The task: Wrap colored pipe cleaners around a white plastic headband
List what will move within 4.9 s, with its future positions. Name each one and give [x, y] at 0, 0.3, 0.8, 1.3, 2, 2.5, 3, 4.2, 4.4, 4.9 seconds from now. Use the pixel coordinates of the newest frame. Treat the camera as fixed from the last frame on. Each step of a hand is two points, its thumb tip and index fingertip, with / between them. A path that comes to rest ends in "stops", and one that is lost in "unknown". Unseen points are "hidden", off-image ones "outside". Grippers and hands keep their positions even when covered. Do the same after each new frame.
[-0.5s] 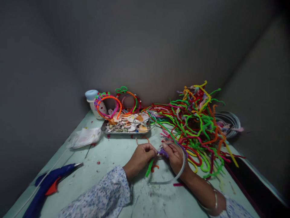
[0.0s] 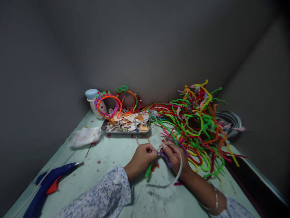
white plastic headband: [181, 163] [182, 165] [183, 167] [187, 170] [181, 161] [176, 156] [156, 148] [190, 171] stops
purple pipe cleaner: [165, 156] [165, 157] [166, 159] [167, 161] [167, 163] [166, 162] [169, 165] [159, 144] [159, 143] [160, 141]
left hand: [156, 155]/[155, 156] [156, 154]/[155, 156] [156, 155]/[155, 156] [156, 153]/[156, 155] [155, 149]/[154, 152] [157, 149]/[155, 152] stops

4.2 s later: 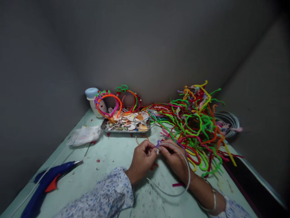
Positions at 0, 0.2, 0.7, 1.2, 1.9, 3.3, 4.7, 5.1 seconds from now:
white plastic headband: [188, 170] [189, 171] [187, 171] [186, 169] [183, 166] [190, 163] [189, 164] [188, 162]
purple pipe cleaner: [159, 144] [159, 142] [160, 140] [160, 140] [159, 139] [156, 138] [167, 144] [169, 147]
left hand: [157, 149]/[155, 151] [157, 149]/[156, 152] [158, 150]/[157, 153] [159, 151]/[157, 154] [158, 151]/[156, 153] [157, 149]/[158, 144] stops
right hand: [160, 147]/[158, 148] [160, 147]/[158, 148] [161, 148]/[159, 149] [161, 148]/[160, 148] [160, 148]/[159, 148] [166, 142]/[163, 140] [159, 150]/[158, 145] [161, 148]/[159, 149]

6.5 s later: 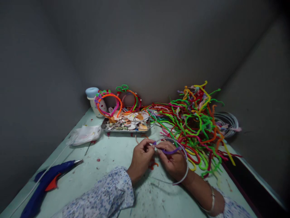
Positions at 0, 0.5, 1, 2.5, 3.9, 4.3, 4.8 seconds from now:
white plastic headband: [187, 160] [187, 160] [190, 166] [193, 169] [188, 161] [191, 165] [191, 169]
purple pipe cleaner: [167, 152] [169, 146] [171, 150] [171, 149] [167, 144] stops
left hand: [154, 146]/[156, 144] [154, 145]/[155, 143] [156, 149]/[158, 146] [158, 149]/[158, 149] [153, 145]/[153, 145] [156, 147]/[155, 148] [157, 149]/[157, 150]
right hand: [160, 151]/[155, 148] [160, 144]/[159, 144] [159, 146]/[157, 144] [161, 146]/[158, 148] [160, 144]/[159, 142] [159, 145]/[157, 145] [161, 145]/[159, 147]

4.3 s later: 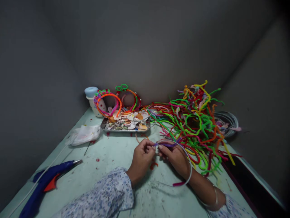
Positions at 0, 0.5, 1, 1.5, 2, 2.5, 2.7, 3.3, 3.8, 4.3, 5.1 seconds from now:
white plastic headband: [191, 165] [191, 168] [188, 167] [186, 168] [179, 170] stops
purple pipe cleaner: [167, 145] [168, 145] [168, 145] [165, 140] [167, 139] [167, 140] [168, 140] [169, 141] [171, 144] [171, 146] [169, 145]
right hand: [159, 145]/[157, 145] [160, 145]/[158, 146] [160, 145]/[158, 145] [166, 138]/[161, 145] [163, 145]/[161, 149] [162, 145]/[161, 150] [162, 145]/[161, 150] [161, 145]/[161, 150] [162, 148]/[160, 148] stops

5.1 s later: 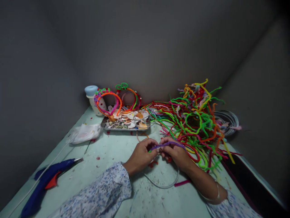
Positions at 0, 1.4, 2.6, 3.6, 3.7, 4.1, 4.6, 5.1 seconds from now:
purple pipe cleaner: [169, 144] [168, 142] [167, 154] [165, 155] [165, 155] [164, 155] [163, 157] [162, 157]
left hand: [158, 150]/[160, 148] [154, 147]/[156, 146] [154, 145]/[155, 144] [155, 146]/[152, 151] stops

